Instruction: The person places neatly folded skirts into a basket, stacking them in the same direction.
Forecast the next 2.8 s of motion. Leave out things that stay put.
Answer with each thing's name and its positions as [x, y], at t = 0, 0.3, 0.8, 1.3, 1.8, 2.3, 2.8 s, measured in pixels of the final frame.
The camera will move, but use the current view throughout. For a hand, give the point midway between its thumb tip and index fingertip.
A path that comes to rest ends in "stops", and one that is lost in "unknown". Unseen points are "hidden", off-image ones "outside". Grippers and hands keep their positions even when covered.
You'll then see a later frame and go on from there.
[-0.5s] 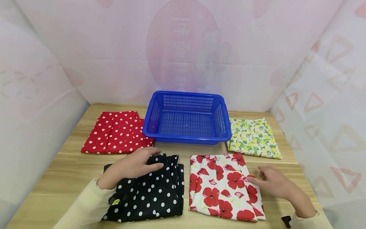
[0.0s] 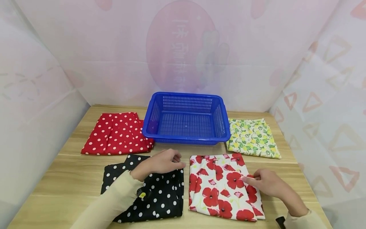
white skirt with red poppies: [224, 186] [224, 186] [224, 186] [225, 185] [225, 186] [224, 185] [222, 174]
left hand: [179, 161] [184, 165] [185, 166] [192, 170] [198, 170] [196, 168] [190, 152]
right hand: [242, 178] [242, 178] [238, 182] [233, 178] [234, 176] [236, 177] [235, 165]

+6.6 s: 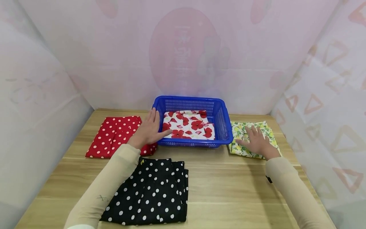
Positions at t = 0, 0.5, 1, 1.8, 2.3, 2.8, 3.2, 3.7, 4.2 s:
lemon-print skirt: [253, 139] [253, 139] [254, 139] [253, 148] [252, 157] [251, 166] [246, 173] [242, 175] [241, 175]
left hand: [159, 120] [159, 122] [159, 122] [159, 121] [159, 121] [159, 121] [159, 121] [159, 120] [170, 120]
right hand: [236, 132] [234, 138] [233, 139] [233, 149] unknown

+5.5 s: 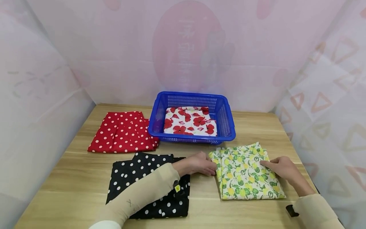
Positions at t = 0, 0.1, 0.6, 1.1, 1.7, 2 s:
left hand: [211, 169] [213, 169] [222, 164] [221, 166] [220, 163] [216, 155]
right hand: [260, 167] [260, 167] [263, 166] [262, 168] [269, 164] [271, 155]

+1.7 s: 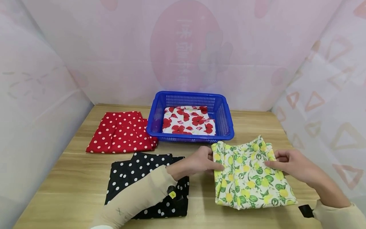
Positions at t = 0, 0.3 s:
lemon-print skirt: [249, 174] [247, 165]
left hand: [219, 162] [215, 154]
right hand: [267, 163] [269, 154]

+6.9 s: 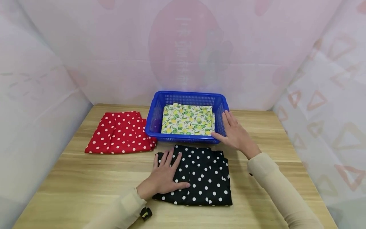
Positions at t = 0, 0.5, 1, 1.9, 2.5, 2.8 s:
left hand: [180, 166] [157, 154] [154, 167] [156, 168] [154, 171] [149, 161]
right hand: [213, 122] [236, 127] [225, 165] [215, 172] [222, 173] [227, 164]

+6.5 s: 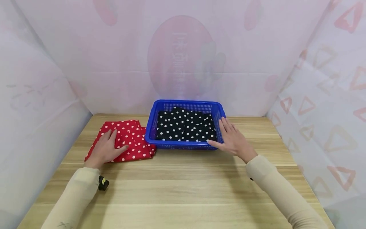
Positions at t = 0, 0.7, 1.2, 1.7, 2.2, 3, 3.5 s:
red polka-dot skirt: [121, 141] [121, 141] [120, 143] [119, 149] [117, 156] [118, 172] [131, 176]
left hand: [117, 139] [123, 141] [124, 144] [121, 150] [118, 159] [120, 174] [132, 178]

